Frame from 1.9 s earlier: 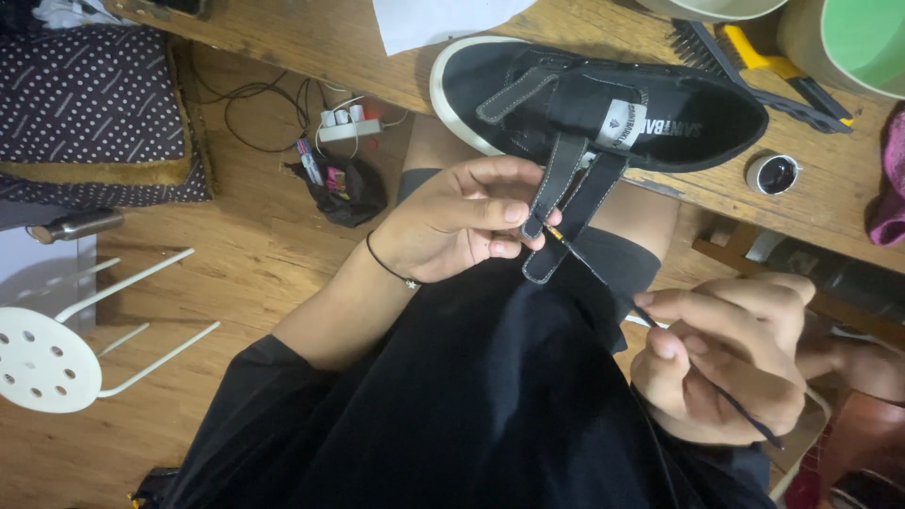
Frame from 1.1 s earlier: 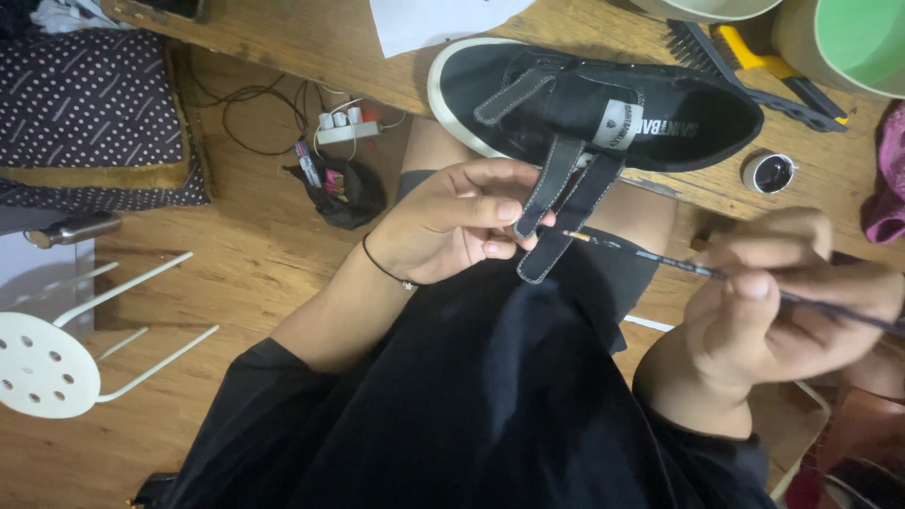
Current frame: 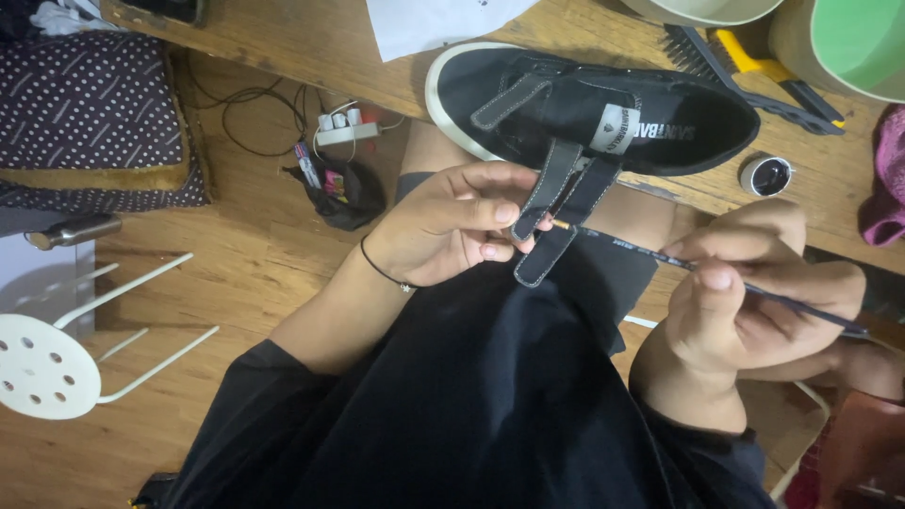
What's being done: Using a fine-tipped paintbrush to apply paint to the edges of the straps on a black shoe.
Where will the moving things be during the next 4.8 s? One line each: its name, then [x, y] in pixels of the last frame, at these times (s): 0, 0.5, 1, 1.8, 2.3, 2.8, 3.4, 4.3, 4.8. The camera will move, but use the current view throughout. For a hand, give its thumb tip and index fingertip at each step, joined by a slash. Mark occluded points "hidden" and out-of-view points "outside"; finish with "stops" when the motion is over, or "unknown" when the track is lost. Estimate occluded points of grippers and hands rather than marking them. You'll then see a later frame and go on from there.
fine-tipped black paintbrush: [700, 270] [701, 274] [700, 277] [700, 263] [707, 267] [866, 208] [855, 237] [867, 240] [890, 242]
left hand: [511, 215]/[538, 183] [509, 215]/[536, 183] [507, 216]/[538, 185] [509, 213]/[540, 185] [507, 213]/[536, 187] [479, 226]/[505, 190] [479, 233]/[512, 187] [490, 234]/[524, 190] [492, 229]/[516, 205]
right hand: [718, 258]/[762, 282] [718, 258]/[759, 280] [721, 259]/[757, 281] [728, 254]/[766, 273] [732, 263]/[769, 288] outside [879, 229]/[868, 246] outside outside/[904, 259]

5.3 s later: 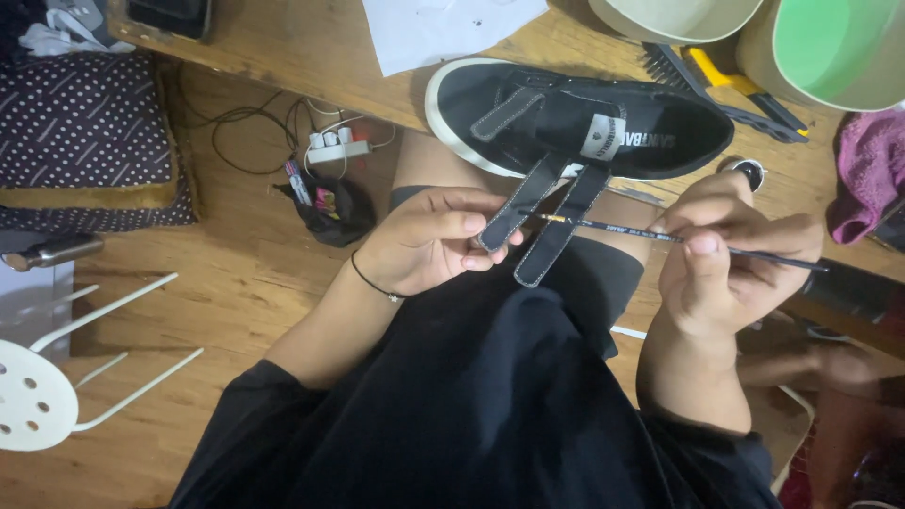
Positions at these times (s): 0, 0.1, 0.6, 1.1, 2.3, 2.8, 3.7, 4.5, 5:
fine-tipped black paintbrush: [670, 238] [663, 240] [680, 243] [671, 247] [684, 201] [685, 200] [688, 214] [692, 211] [683, 215]
black shoe with straps: [578, 123] [578, 122] [578, 121] [580, 122] [590, 124] [591, 124] [595, 125] stops
right hand: [699, 228]/[736, 238] [681, 226]/[715, 242] [704, 234]/[742, 248] [691, 237]/[721, 254] [682, 185]/[711, 188] [682, 185]/[707, 188] [684, 203]/[709, 202] [689, 192]/[709, 198] [689, 196]/[711, 203]

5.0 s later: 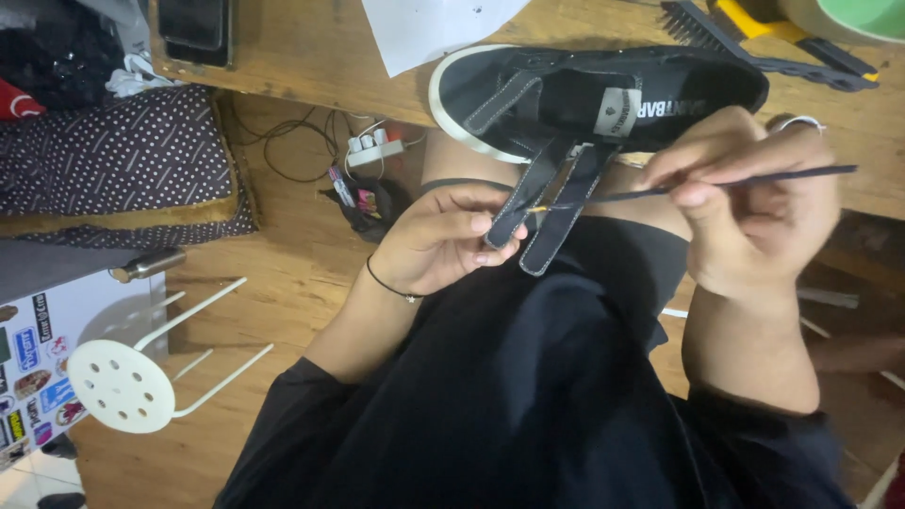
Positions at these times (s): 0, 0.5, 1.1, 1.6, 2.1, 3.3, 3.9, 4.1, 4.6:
fine-tipped black paintbrush: [686, 189] outside [900, 184] [808, 174] [704, 162] [685, 176] [681, 173] [692, 178] [674, 194]
left hand: [489, 225]/[518, 211] [475, 224]/[497, 195] [483, 224]/[504, 196] [485, 222]/[503, 196] [480, 225]/[503, 205] [481, 224]/[503, 204] [482, 225]/[507, 207] stops
right hand: [691, 168]/[717, 173] outside outside unknown

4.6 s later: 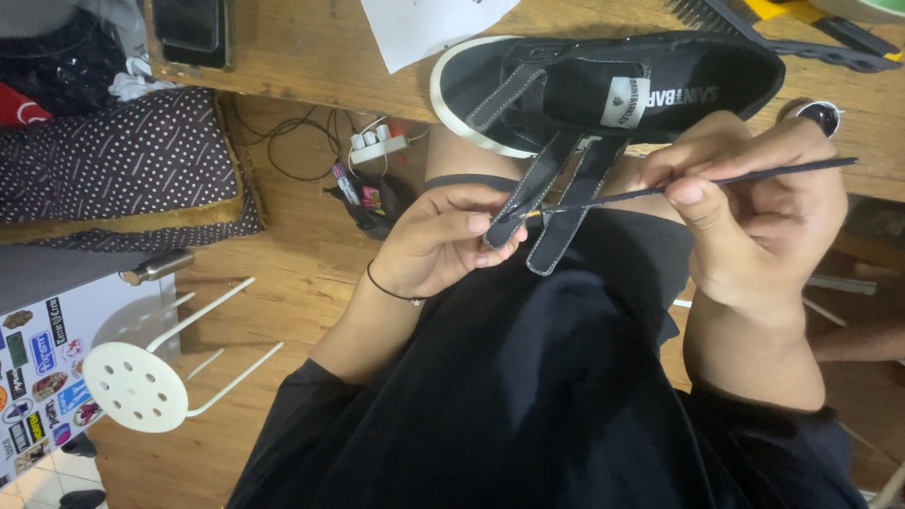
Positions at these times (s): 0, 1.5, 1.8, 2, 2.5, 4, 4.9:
fine-tipped black paintbrush: [686, 188] hidden outside outside outside [682, 49] [661, 81]
black shoe with straps: [607, 93] [593, 94] [598, 95] [599, 91] [593, 88] [560, 84] [559, 85]
left hand: [488, 223]/[514, 207] [491, 237]/[516, 215] [491, 244]/[518, 209] [490, 238]/[527, 185] [490, 234]/[528, 174] [490, 227]/[536, 177] [494, 227]/[542, 176]

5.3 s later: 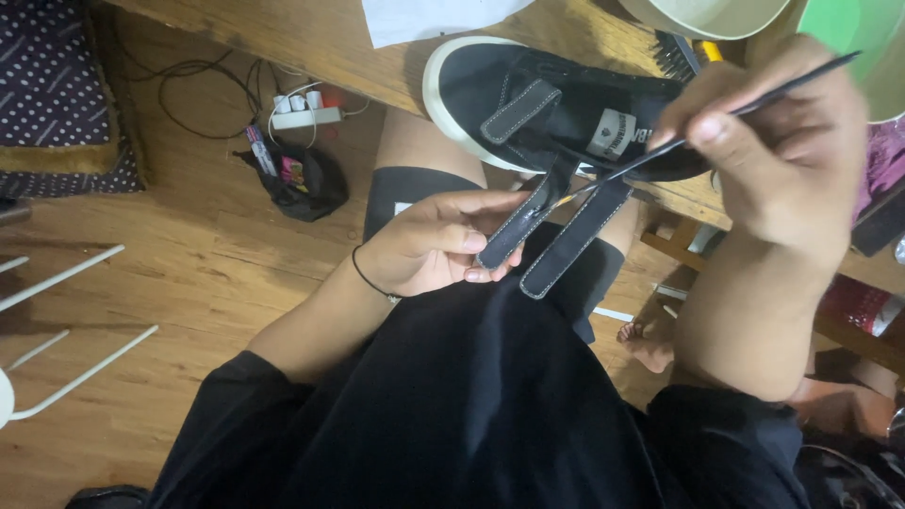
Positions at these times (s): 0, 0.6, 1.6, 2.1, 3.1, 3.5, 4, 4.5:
fine-tipped black paintbrush: [700, 131] [712, 146] [714, 156] [741, 152] [839, 254] [835, 238] [878, 227] [736, 152]
black shoe with straps: [574, 115] [579, 115] [582, 115] [582, 116] [592, 123] [597, 122] [590, 122] [576, 116]
right hand: [699, 119]/[724, 113] [710, 138]/[737, 126] [719, 138]/[747, 127] [734, 137]/[754, 130] [861, 247]/[892, 267] [856, 235]/[855, 252] outside [778, 141]/[794, 141]

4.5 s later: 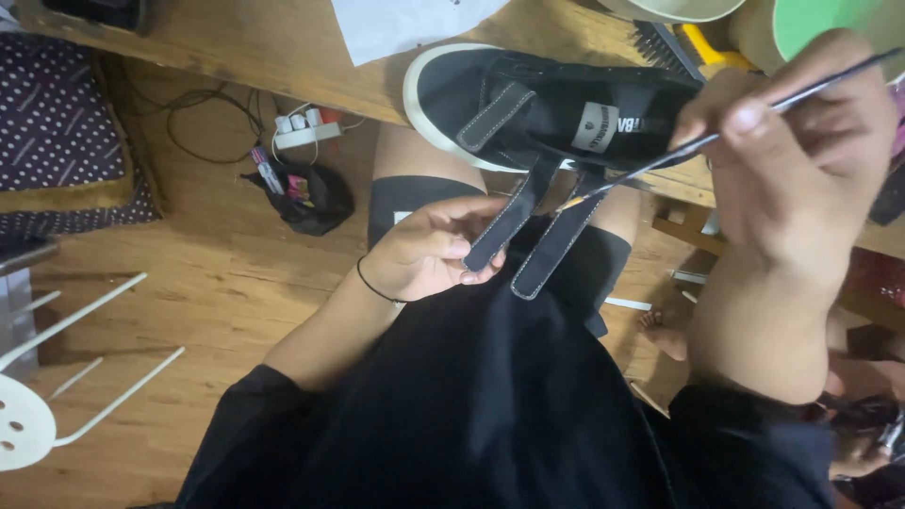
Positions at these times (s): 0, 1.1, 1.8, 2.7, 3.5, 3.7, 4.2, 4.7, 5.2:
fine-tipped black paintbrush: [721, 134] [681, 136] [692, 134] [693, 142] [731, 113] [786, 140] [848, 132] [893, 119] [785, 193]
left hand: [470, 250]/[516, 211] [472, 252]/[516, 206] [471, 251]/[521, 204] [472, 248]/[521, 205] [468, 253]/[510, 204] [463, 253]/[508, 206] [437, 187]/[466, 188] [461, 172]/[451, 165] [421, 120]/[401, 93]
right hand: [763, 120]/[779, 119] [680, 115]/[715, 107] [688, 115]/[724, 109] [681, 124]/[713, 117] [718, 110]/[745, 111] [843, 179]/[863, 167] [848, 255]/[824, 217] [720, 172]/[795, 146] [644, 191]/[756, 185]

